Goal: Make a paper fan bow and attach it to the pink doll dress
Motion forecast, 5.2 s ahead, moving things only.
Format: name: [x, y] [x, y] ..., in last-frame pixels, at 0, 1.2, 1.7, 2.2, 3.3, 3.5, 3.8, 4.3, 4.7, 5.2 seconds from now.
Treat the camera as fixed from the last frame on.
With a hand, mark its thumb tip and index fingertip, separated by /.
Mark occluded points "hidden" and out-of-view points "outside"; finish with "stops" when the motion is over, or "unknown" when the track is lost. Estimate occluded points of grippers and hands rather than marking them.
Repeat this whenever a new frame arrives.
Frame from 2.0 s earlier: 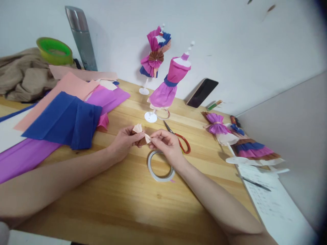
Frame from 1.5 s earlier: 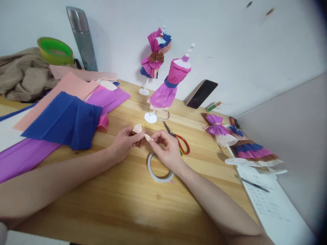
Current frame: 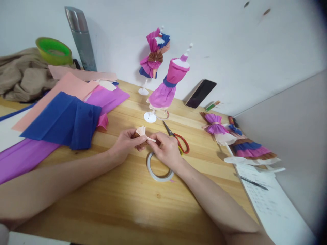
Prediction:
peach and brown paper fan bow: [143, 135] [145, 137] [142, 132] [149, 146] [147, 149] [145, 141] [145, 143] [143, 141] [145, 153] [142, 156]
scissors with red and yellow handles: [174, 137] [174, 137] [174, 137] [174, 137] [174, 137] [173, 138] [173, 139] [188, 157] [174, 175] [170, 172]
left hand: [150, 138]/[145, 142] [151, 139]/[145, 144] [147, 134]/[144, 138] [152, 151]/[147, 153] [152, 156]/[145, 156] [151, 146]/[144, 148] [150, 145]/[147, 146] [144, 145]/[137, 149] [143, 159]/[139, 164] [140, 160]/[138, 166]
right hand: [150, 140]/[150, 143] [150, 142]/[150, 145] [154, 139]/[156, 144] [148, 152]/[143, 133] [169, 135]/[167, 133] [176, 138]/[174, 134] [175, 144]/[173, 136] [177, 169]/[172, 139] [166, 177]/[163, 160] [165, 173]/[161, 162]

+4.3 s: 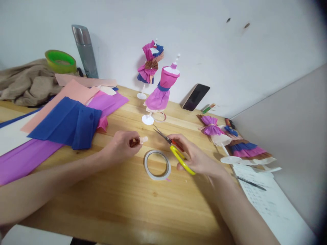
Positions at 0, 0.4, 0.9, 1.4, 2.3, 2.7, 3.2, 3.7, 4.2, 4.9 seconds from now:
peach and brown paper fan bow: [139, 141] [141, 152] [139, 154] [138, 156] [138, 159] [138, 159] [138, 158] [137, 155] [136, 160] [136, 163]
scissors with red and yellow handles: [173, 148] [162, 165] [159, 161] [160, 162] [160, 163] [160, 163] [160, 159] [160, 160] [158, 163] [158, 165]
left hand: [140, 144]/[134, 148] [139, 157]/[135, 162] [137, 158]/[135, 163] [137, 159]/[134, 165] [136, 162]/[134, 167] [136, 162]/[133, 166] [137, 161]/[134, 166] [134, 157]/[138, 161] [132, 160]/[135, 165] [131, 163]/[132, 169]
right hand: [172, 167]/[167, 139] [161, 175]/[158, 158] [160, 170]/[156, 160] [162, 172]/[154, 160] [161, 175]/[154, 162] [162, 174]/[155, 162] [166, 164]/[156, 157] [161, 172]/[158, 162] [161, 172]/[157, 166] [159, 176]/[158, 169]

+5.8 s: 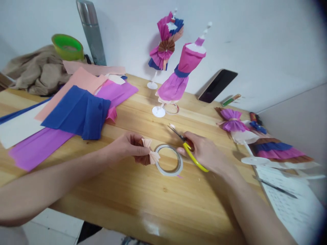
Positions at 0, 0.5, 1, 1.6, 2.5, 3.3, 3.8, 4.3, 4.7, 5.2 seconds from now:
peach and brown paper fan bow: [148, 153] [147, 154] [148, 148] [158, 152] [159, 161] [159, 159] [160, 162] [158, 163] [158, 151] [155, 145]
scissors with red and yellow handles: [185, 143] [181, 150] [180, 148] [186, 148] [182, 154] [186, 155] [184, 155] [184, 155] [189, 148] [174, 162]
left hand: [155, 152]/[148, 157] [157, 156]/[148, 160] [154, 147]/[154, 149] [162, 152]/[159, 151] [167, 166]/[164, 166] [168, 158]/[159, 160] [169, 158]/[159, 162] [164, 155]/[164, 150] [161, 151]/[161, 150] [156, 146]/[153, 141]
right hand: [178, 147]/[181, 143] [179, 151]/[175, 145] [175, 152]/[175, 142] [173, 157]/[172, 148] [165, 160]/[170, 155] [165, 169]/[168, 149] [165, 161]/[168, 148] [167, 159]/[167, 150] [177, 156]/[173, 144] [160, 169]/[163, 150]

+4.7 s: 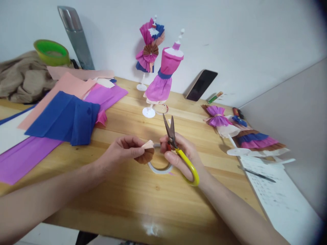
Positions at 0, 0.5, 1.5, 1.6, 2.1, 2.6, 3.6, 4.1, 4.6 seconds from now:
peach and brown paper fan bow: [146, 151] [143, 145] [143, 147] [143, 147] [143, 147] [141, 147] [138, 148] [138, 148] [140, 151]
scissors with red and yellow handles: [174, 146] [159, 161] [158, 160] [158, 160] [159, 160] [161, 159] [178, 143] [187, 138] [190, 155]
small peach paper scrap: hidden hidden hidden hidden hidden hidden [169, 127] [164, 136] [164, 136]
left hand: [148, 150]/[149, 150] [144, 146]/[141, 142] [146, 147]/[140, 145] [146, 147]/[140, 145] [146, 147]/[140, 146] [145, 146]/[140, 147] [144, 144]/[142, 145] [143, 145]/[141, 147] [145, 148]/[143, 150]
right hand: [163, 154]/[161, 143] [150, 168]/[153, 150] [147, 168]/[153, 158] [147, 168]/[153, 159] [148, 166]/[155, 163] [150, 164]/[159, 165] [182, 148]/[180, 145] [191, 146]/[187, 141] [174, 138]/[168, 136]

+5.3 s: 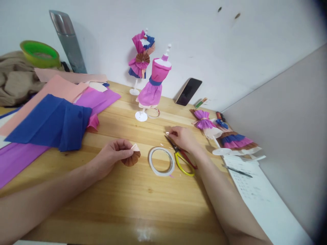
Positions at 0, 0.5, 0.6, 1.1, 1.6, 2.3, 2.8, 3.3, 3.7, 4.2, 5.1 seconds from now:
peach and brown paper fan bow: [132, 154] [136, 154] [137, 155] [142, 157] [141, 165] [142, 159] [142, 158] [139, 155] [142, 153] stops
left hand: [138, 151]/[137, 154] [141, 151]/[138, 152] [142, 153]/[139, 153] [141, 159]/[139, 157] [145, 161]/[137, 168] [143, 163]/[139, 161] [142, 155]/[140, 161] [141, 154]/[139, 158] [142, 157]/[140, 157] [139, 152]/[137, 154] [139, 148]/[140, 151]
right hand: [171, 135]/[169, 137] [143, 154]/[148, 148] [136, 159]/[141, 151] [143, 160]/[144, 147] [142, 166]/[139, 153] [146, 156]/[149, 154] [141, 162]/[147, 158] [147, 150]/[146, 153] [144, 150]/[149, 151] [147, 152]/[145, 153] [143, 152]/[148, 154]

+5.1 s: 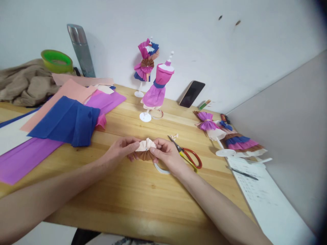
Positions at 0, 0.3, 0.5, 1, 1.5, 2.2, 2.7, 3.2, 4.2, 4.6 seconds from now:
peach and brown paper fan bow: [146, 149] [147, 147] [147, 149] [145, 150] [153, 132] [156, 95] [155, 92] [155, 93] [156, 101] [151, 126]
left hand: [143, 144]/[144, 148] [145, 147]/[143, 150] [145, 149]/[144, 146] [146, 157]/[145, 154] [150, 123]/[148, 123] [145, 62]/[155, 74] [158, 96]/[157, 79] [160, 92]/[158, 84] [154, 104]/[154, 84] [151, 128]/[151, 129]
right hand: [148, 148]/[152, 151] [146, 153]/[147, 148] [145, 156]/[149, 152] [147, 155]/[150, 153] [156, 129]/[159, 131] [162, 95]/[164, 96] [162, 92]/[163, 94] [161, 92]/[163, 94] [161, 102]/[164, 105] [153, 128]/[157, 130]

